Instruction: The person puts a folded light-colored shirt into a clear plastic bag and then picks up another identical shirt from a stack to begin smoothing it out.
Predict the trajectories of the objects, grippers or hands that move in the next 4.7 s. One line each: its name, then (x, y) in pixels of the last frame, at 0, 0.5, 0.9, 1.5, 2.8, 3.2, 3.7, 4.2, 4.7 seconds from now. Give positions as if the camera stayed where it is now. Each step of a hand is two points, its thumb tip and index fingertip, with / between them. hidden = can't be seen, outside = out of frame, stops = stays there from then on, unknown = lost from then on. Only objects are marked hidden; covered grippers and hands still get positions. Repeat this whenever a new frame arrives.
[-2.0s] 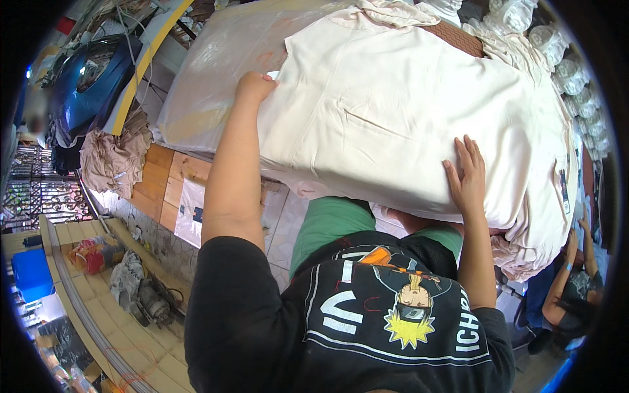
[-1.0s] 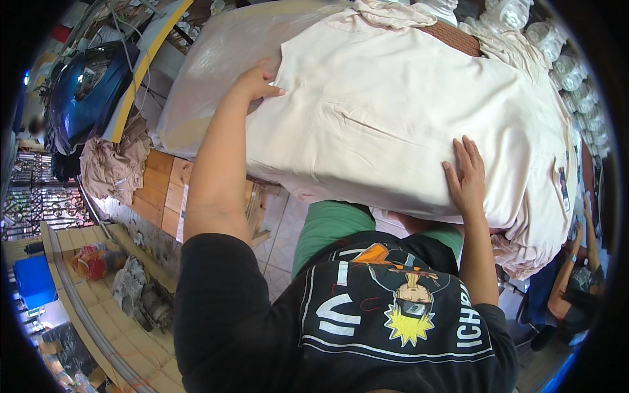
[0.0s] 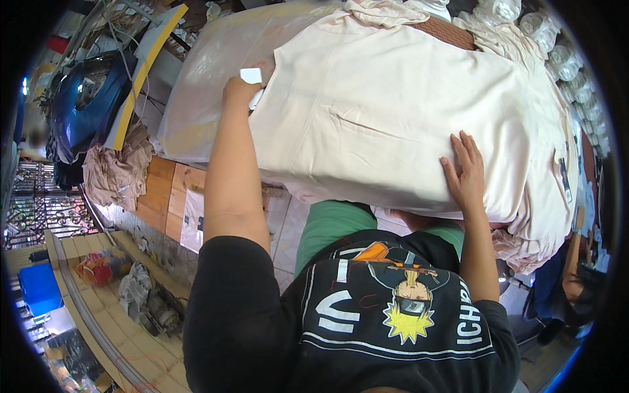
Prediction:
cream long-sleeved shirt: (383, 111) (373, 114) (401, 125) (419, 152) (475, 142) (472, 149) (447, 138) (426, 131) (418, 127)
left hand: (262, 85)/(244, 88) (196, 81)/(185, 95) (252, 185)/(248, 189) (212, 166)/(217, 161) (524, 56)/(522, 52) (523, 72)/(523, 59) (419, 99)/(419, 79) (408, 119)/(401, 97) (407, 80)/(405, 67)
right hand: (448, 159)/(456, 137) (448, 162)/(458, 138) (488, 244)/(497, 240) (490, 237)/(488, 227) (505, 224)/(518, 201) (510, 222)/(518, 206) (536, 166)/(538, 163) (528, 130)/(526, 134) (530, 99)/(536, 99)

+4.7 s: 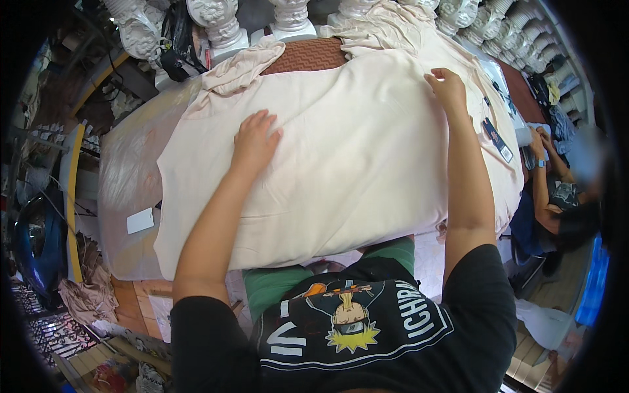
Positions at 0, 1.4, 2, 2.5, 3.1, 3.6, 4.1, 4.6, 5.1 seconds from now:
cream long-sleeved shirt: (314, 167) (291, 161) (307, 156) (297, 170) (299, 171) (295, 176) (286, 166) stops
left hand: (278, 132)/(274, 118) (262, 212)/(241, 187) (194, 115)/(181, 114) (168, 119)/(159, 118) (208, 138)/(193, 123) unknown
right hand: (426, 76)/(435, 71) (355, 192)/(357, 160) (358, 194)/(363, 163) (359, 199)/(362, 167) (376, 90)/(382, 69) (392, 51)/(400, 46) (370, 142)/(372, 111) (450, 171)/(462, 152) (515, 137)/(516, 146)

